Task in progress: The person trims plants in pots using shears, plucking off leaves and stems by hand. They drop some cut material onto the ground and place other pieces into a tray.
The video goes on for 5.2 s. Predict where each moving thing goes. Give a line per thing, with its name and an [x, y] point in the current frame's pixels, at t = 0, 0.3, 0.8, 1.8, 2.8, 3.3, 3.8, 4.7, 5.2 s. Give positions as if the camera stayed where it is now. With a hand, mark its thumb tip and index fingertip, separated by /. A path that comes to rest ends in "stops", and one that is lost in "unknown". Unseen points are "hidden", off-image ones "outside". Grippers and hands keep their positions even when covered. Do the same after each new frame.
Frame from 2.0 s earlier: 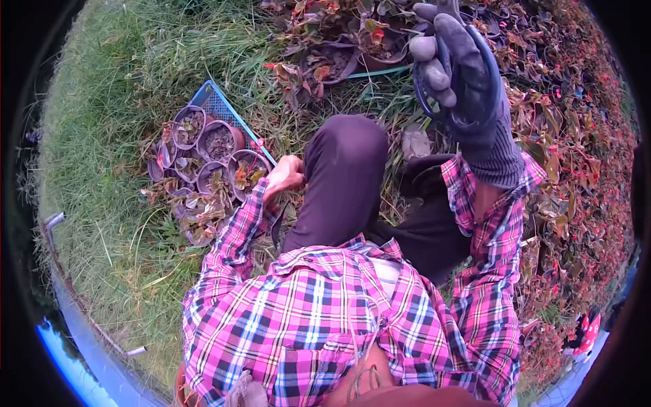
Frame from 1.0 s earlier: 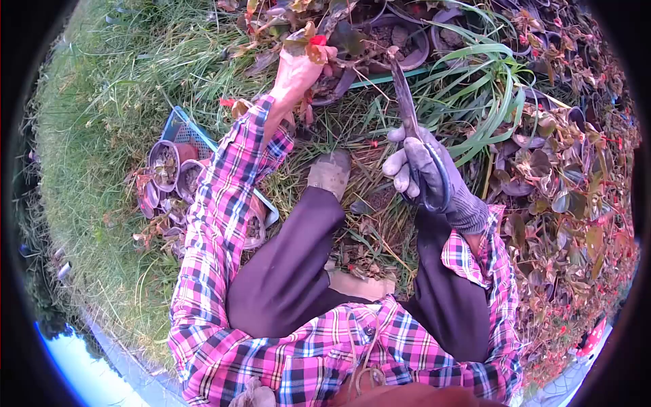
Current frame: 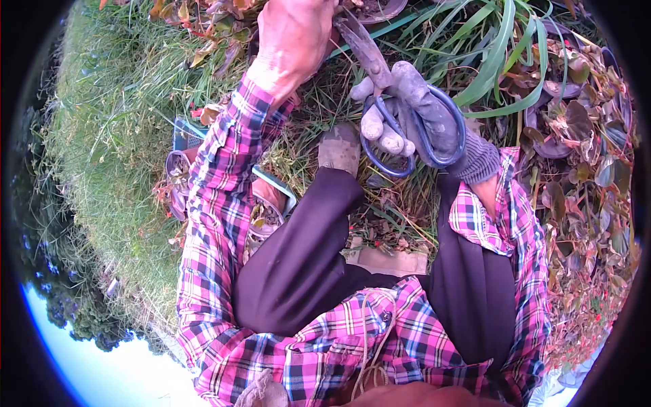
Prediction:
large metal shears with dark blue handles: [389, 90] [376, 78] [404, 111] [388, 137] [398, 131] [371, 152] [299, 122] [311, 118] [324, 116]
withered brown leaf: hidden hidden hidden [218, 111] [218, 111] [225, 110] [233, 108] [279, 113] [265, 119]
left hand: outside [332, 9]/[329, 0] [336, 36]/[315, 35] [289, 74]/[291, 56] [352, 185]/[356, 152] [254, 114]/[235, 80] [241, 115]/[232, 101] [277, 105]/[275, 97] [266, 109]/[269, 103]
right hand: [408, 71]/[361, 96] [396, 52]/[349, 82] [393, 104]/[383, 112] [372, 142]/[375, 140] [386, 136]/[388, 132] [359, 167]/[365, 156] [283, 126]/[299, 139] [300, 137]/[315, 135] [310, 131]/[323, 120]

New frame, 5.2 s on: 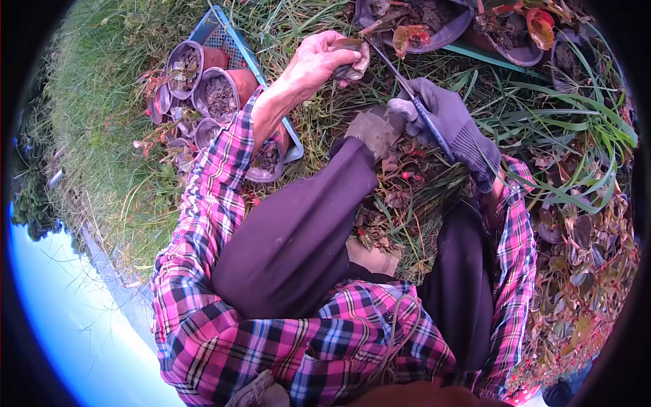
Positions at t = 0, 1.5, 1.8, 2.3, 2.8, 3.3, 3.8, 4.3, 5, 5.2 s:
large metal shears with dark blue handles: [412, 99] [441, 116] [432, 125] [478, 115] [473, 125] [472, 124] [459, 130] [469, 140] [466, 139] [459, 132]
left hand: [358, 52]/[360, 48] outside outside outside outside [392, 171]/[411, 128] outside outside outside outside
right hand: [396, 105]/[402, 99] [426, 125]/[438, 144] [420, 135]/[413, 128] [473, 114]/[453, 113] [468, 120]/[449, 119] [464, 131]/[453, 124] [450, 138]/[440, 130] [458, 144]/[449, 139] [458, 146]/[449, 136] [454, 142]/[443, 135]

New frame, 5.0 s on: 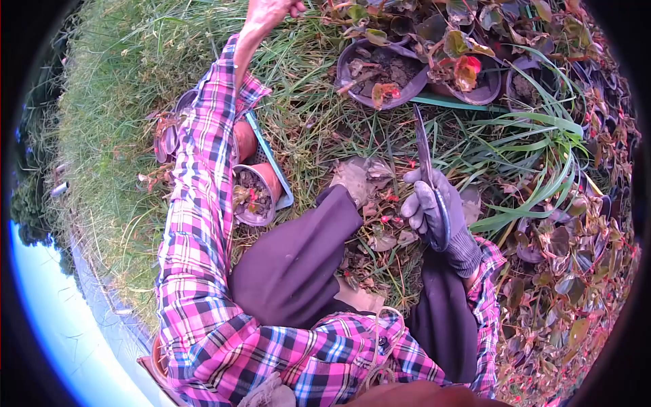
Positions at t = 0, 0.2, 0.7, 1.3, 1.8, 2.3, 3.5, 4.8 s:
large metal shears with dark blue handles: [427, 178] [421, 173] [427, 177] [454, 183] [449, 181] [445, 178] [455, 180] [435, 104]
left hand: outside [341, 17]/outside [332, 16]/[327, 9] [384, 212]/[413, 189] [429, 74]/[420, 62] [433, 78]/[422, 74] [440, 62]/[440, 54] [383, 25]/[393, 25]
right hand: [420, 184]/[414, 177] [416, 181]/[408, 177] [423, 182]/[415, 179] [453, 197]/[450, 200] [448, 181]/[428, 178] [437, 176]/[422, 178] [451, 176]/[433, 171] [422, 96]/[416, 99]

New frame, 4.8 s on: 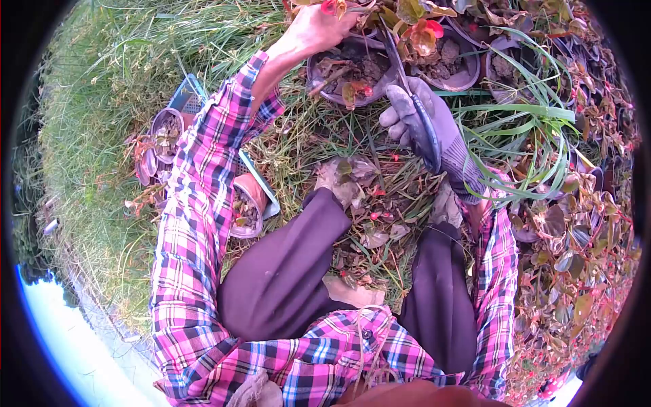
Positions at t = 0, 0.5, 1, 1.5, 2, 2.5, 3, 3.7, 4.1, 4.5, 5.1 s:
large metal shears with dark blue handles: [409, 95] [417, 113] [413, 119] [413, 93] [415, 154] [371, 102] [332, 44] [336, 52] [323, 92] [381, 112] [387, 171]
small olive-green leaf: hidden hidden [368, 21] [363, 37] hidden hidden hidden hidden hidden hidden hidden
begonia stem cutting: hidden hidden hidden hidden hidden hidden hidden hidden [276, 29] [252, 52] hidden
left hand: [347, 18]/[358, 16] [356, 12]/[356, 25] [341, 23]/[347, 20] [358, 36]/[360, 40] [309, 33]/[299, 28] outside outside outside [257, 8]/[260, 12] [241, 45]/[256, 39] [311, 32]/[316, 12]
right hand: [394, 89]/[389, 92] [407, 122]/[404, 119] [400, 127]/[393, 118] [401, 88]/[395, 98] [411, 159]/[398, 158] [378, 89]/[347, 111] [330, 13]/[307, 56] [333, 27]/[314, 65] [323, 63]/[303, 99] [386, 104]/[361, 116] [389, 167]/[370, 176]

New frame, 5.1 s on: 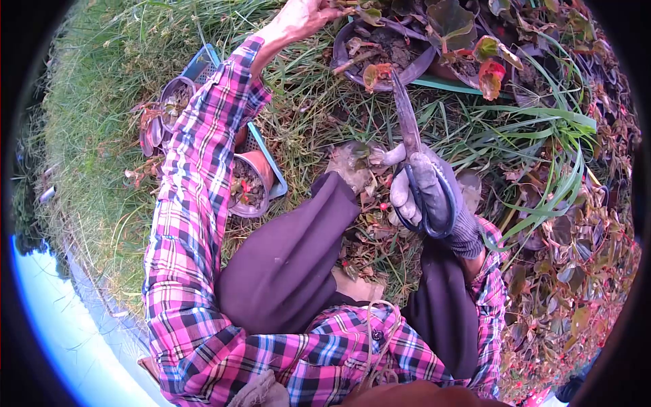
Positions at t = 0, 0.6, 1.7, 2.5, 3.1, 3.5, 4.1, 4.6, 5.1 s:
large metal shears with dark blue handles: [415, 158] [422, 161] [431, 167] [437, 166] [433, 166] [437, 168] [457, 169] [467, 174] [463, 173]
left hand: [346, 11]/outside [329, 4]/[344, 2] outside [302, 13]/[309, 2] [346, 6]/[351, 8] outside [395, 31]/[396, 28] outside outside
right hand: [418, 153]/[395, 161] [420, 158]/[400, 166] [431, 164]/[410, 169] [441, 164]/[418, 167] [434, 165]/[412, 168] [437, 166]/[416, 169] [459, 166]/[437, 164] [469, 169]/[445, 165] [463, 170]/[444, 167]

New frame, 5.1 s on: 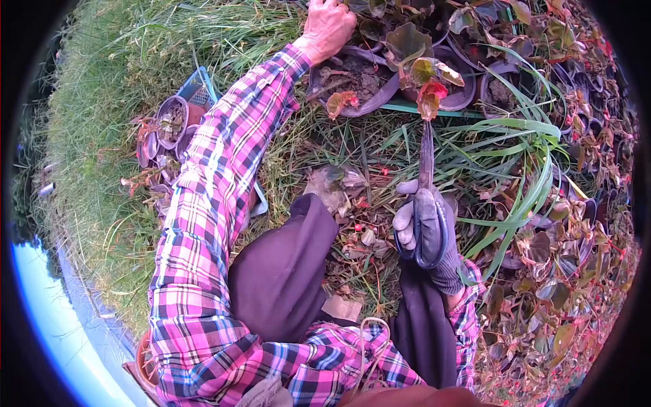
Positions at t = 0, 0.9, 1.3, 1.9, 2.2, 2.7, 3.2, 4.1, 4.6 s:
large metal shears with dark blue handles: [425, 193] [406, 185] [395, 173] [355, 68] [399, 153] [404, 187] [437, 183] [531, 184] [500, 174]
left hand: [346, 26]/[341, 18] [342, 105]/[335, 96] outside [332, 3]/[330, 1] [320, 147]/[322, 132] [313, 64]/[315, 58] [382, 46]/[390, 33] [475, 21]/[474, 25] [391, 235]/[421, 211]
right hand: [424, 190]/[407, 188] [408, 183]/[389, 183] [401, 171]/[377, 168] [365, 42]/[331, 71] [406, 147]/[381, 156] [404, 185]/[388, 186] [428, 182]/[417, 180] [539, 182]/[520, 160] [505, 173]/[483, 155]

